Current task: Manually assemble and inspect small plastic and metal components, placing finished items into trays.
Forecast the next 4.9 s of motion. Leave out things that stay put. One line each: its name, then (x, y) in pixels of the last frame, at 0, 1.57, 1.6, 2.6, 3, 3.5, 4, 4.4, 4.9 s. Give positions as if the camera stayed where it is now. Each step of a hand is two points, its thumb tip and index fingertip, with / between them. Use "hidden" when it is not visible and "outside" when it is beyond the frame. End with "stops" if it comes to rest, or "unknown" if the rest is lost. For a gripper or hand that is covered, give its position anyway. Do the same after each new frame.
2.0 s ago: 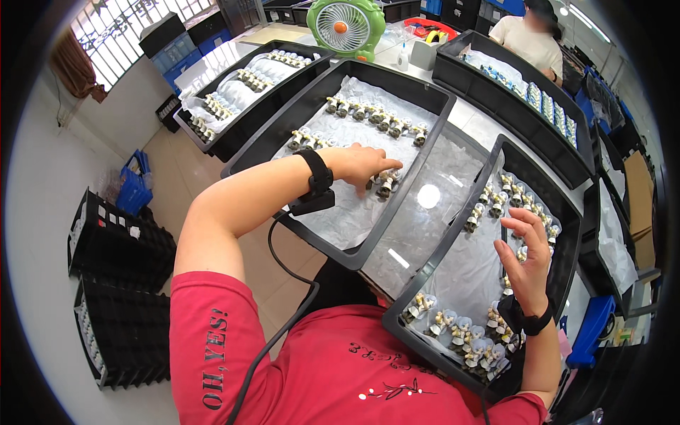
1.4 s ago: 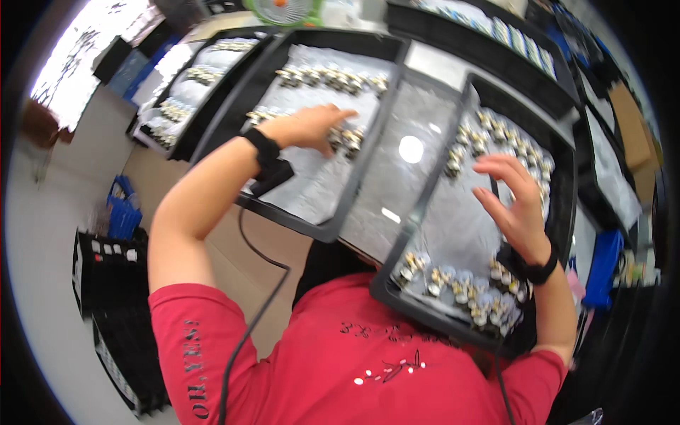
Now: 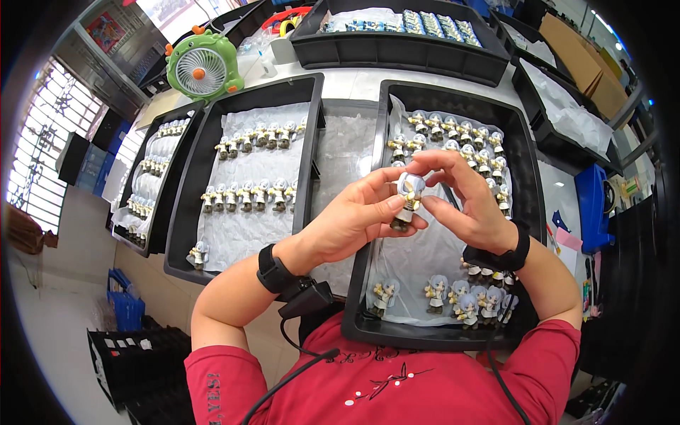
left hand: (404, 197)/(415, 172) (411, 216)/(404, 170) (411, 216)/(402, 170) (393, 188)/(400, 166) (394, 187)/(405, 165) (394, 189)/(409, 174) (390, 178)/(418, 166) (392, 178)/(418, 165) (406, 182)/(422, 164)
right hand: (422, 209)/(417, 159) (402, 233)/(399, 171) (402, 233)/(400, 171) (408, 227)/(415, 166) (407, 232)/(412, 167) (402, 235)/(405, 173) (401, 234)/(412, 168) (403, 234)/(413, 169) (414, 232)/(423, 164)

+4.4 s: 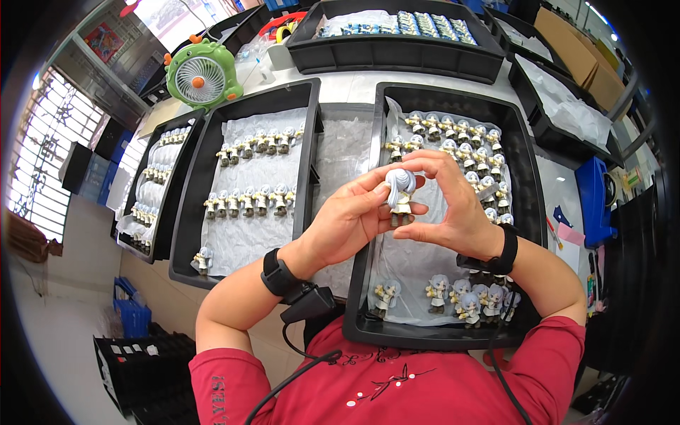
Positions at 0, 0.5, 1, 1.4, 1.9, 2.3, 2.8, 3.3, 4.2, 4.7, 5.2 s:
white-haired figurine: (401, 197) (405, 194) (243, 225) (216, 259) (217, 257) (216, 263) stops
white-haired figurine: (438, 290) (438, 290) (438, 290) (438, 290) (436, 293) (420, 283) (408, 209) (397, 195) (396, 194) stops
left hand: (387, 179)/(413, 166) (401, 183)/(417, 165) (257, 226)/(254, 206) (221, 263)/(219, 245) (220, 269)/(218, 246) (246, 218)/(246, 190) (406, 202)/(414, 172) (393, 197)/(394, 158) (389, 192)/(394, 161) (392, 199)/(393, 160) (399, 202)/(392, 160)
right hand: (400, 234)/(408, 170) (411, 232)/(418, 165) (420, 212)/(418, 165) (417, 217)/(408, 190) (441, 302)/(428, 277) (426, 297)/(415, 272) (414, 223)/(409, 181) (402, 235)/(399, 165) (401, 232)/(399, 166) (403, 231)/(399, 168) (401, 232)/(396, 172)

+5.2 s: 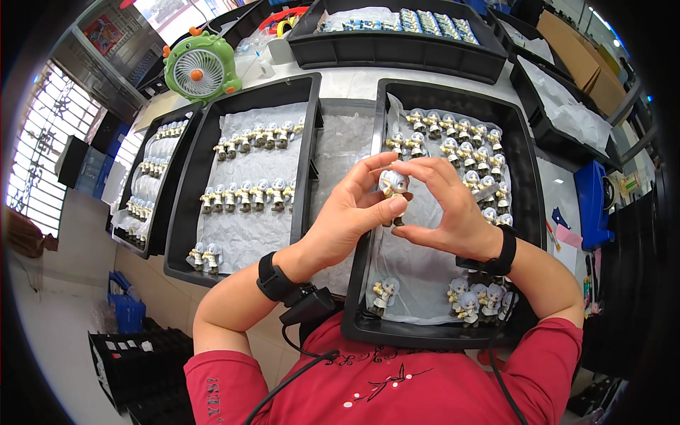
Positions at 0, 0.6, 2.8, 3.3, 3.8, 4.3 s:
white-haired figurine: (394, 193) (399, 192) (398, 195) (395, 191) (229, 218) (226, 254)
left hand: (402, 200)/(394, 156) (389, 182)/(401, 155) (384, 172)/(416, 164) (379, 171)/(408, 165) (245, 211)/(246, 196) (234, 259)/(230, 239)
right hand: (401, 230)/(399, 168) (403, 226)/(405, 162) (401, 232)/(414, 146) (407, 222)/(406, 182) (425, 199)/(419, 181) (426, 198)/(418, 183)

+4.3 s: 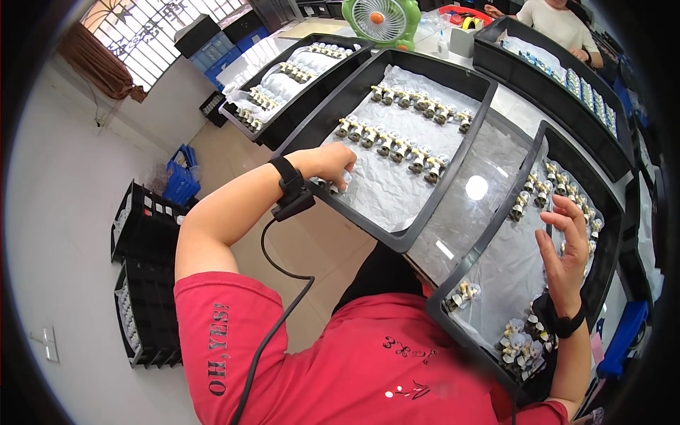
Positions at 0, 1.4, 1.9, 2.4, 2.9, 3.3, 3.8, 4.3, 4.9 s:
white-haired figurine: hidden (539, 262) (546, 224) (535, 219) (535, 219) (544, 219) (538, 225) stops
left hand: (340, 189)/(346, 171) outside (535, 202)/(541, 190) (529, 196)/(535, 205) (533, 215)/(534, 202) (527, 205)/(531, 203) (529, 198)/(539, 207) (528, 195)/(540, 207) (531, 196)/(548, 213)
right hand: (542, 235)/(546, 219) (531, 283)/(539, 245) (529, 249)/(555, 202) (511, 252)/(540, 198) (515, 248)/(554, 187) (519, 250)/(571, 184) (510, 258)/(563, 189) stops

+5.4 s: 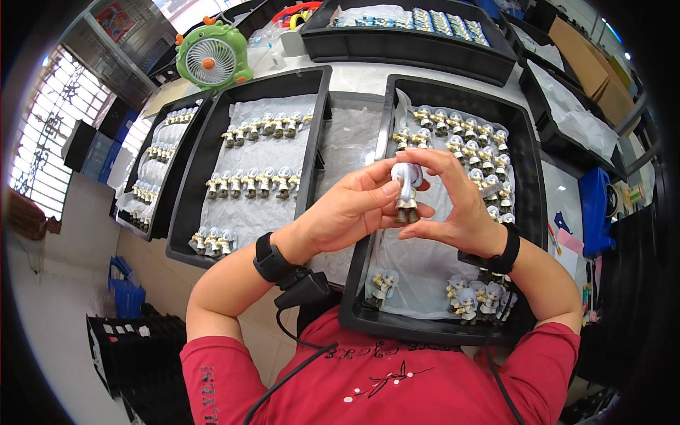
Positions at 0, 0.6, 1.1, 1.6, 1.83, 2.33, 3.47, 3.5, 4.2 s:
white-haired figurine: (407, 191) (243, 227) (242, 233) (241, 239) stops
white-haired figurine: (381, 287) (381, 287) (381, 287) (387, 286) (398, 229) (403, 197) (406, 191) (406, 191) (399, 190)
left hand: (395, 176)/(418, 161) (251, 233)/(248, 211) (250, 238)/(250, 217) (400, 200)/(405, 178) (399, 160)/(405, 153) (396, 178)/(416, 173) (392, 170)/(407, 170) (392, 171)/(406, 168) (409, 189)/(405, 161)
right hand: (404, 234)/(411, 154) (420, 207)/(413, 163) (418, 267)/(406, 245) (407, 287)/(392, 270) (420, 237)/(407, 213) (426, 199)/(418, 159) (406, 231)/(407, 168) (406, 231)/(407, 168) (406, 224)/(405, 164)

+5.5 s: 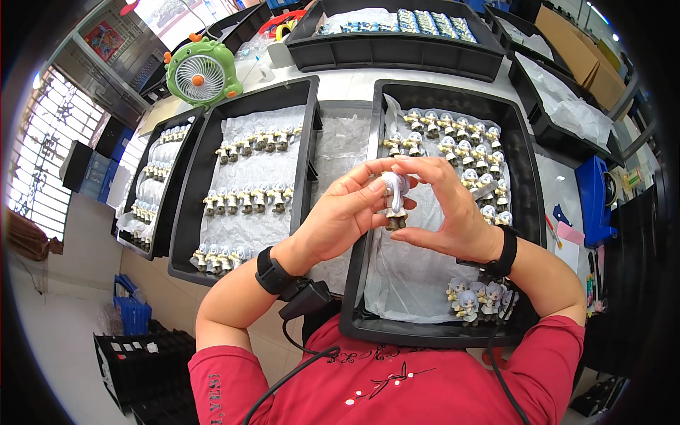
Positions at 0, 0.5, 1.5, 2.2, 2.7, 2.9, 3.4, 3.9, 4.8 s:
white-haired figurine: (395, 199) (396, 199) (361, 182) (261, 257) (251, 258) stops
white-haired figurine: hidden hidden hidden (391, 178) (391, 178) (391, 177) (391, 173) (394, 190) (387, 195)
left hand: (379, 178)/(401, 163) (380, 178)/(403, 163) (365, 183)/(373, 156) (261, 265)/(258, 244) (295, 218)/(295, 195) (385, 214)/(392, 197) (368, 169)/(379, 154) (372, 175)/(390, 166) (391, 197)/(387, 166)
right hand: (401, 234)/(400, 164) (400, 236)/(400, 163) (417, 219)/(409, 171) (420, 198)/(411, 176) (409, 204)/(401, 174) (395, 189)/(389, 157) (390, 206)/(385, 137) (395, 226)/(394, 148) (392, 228)/(384, 157)

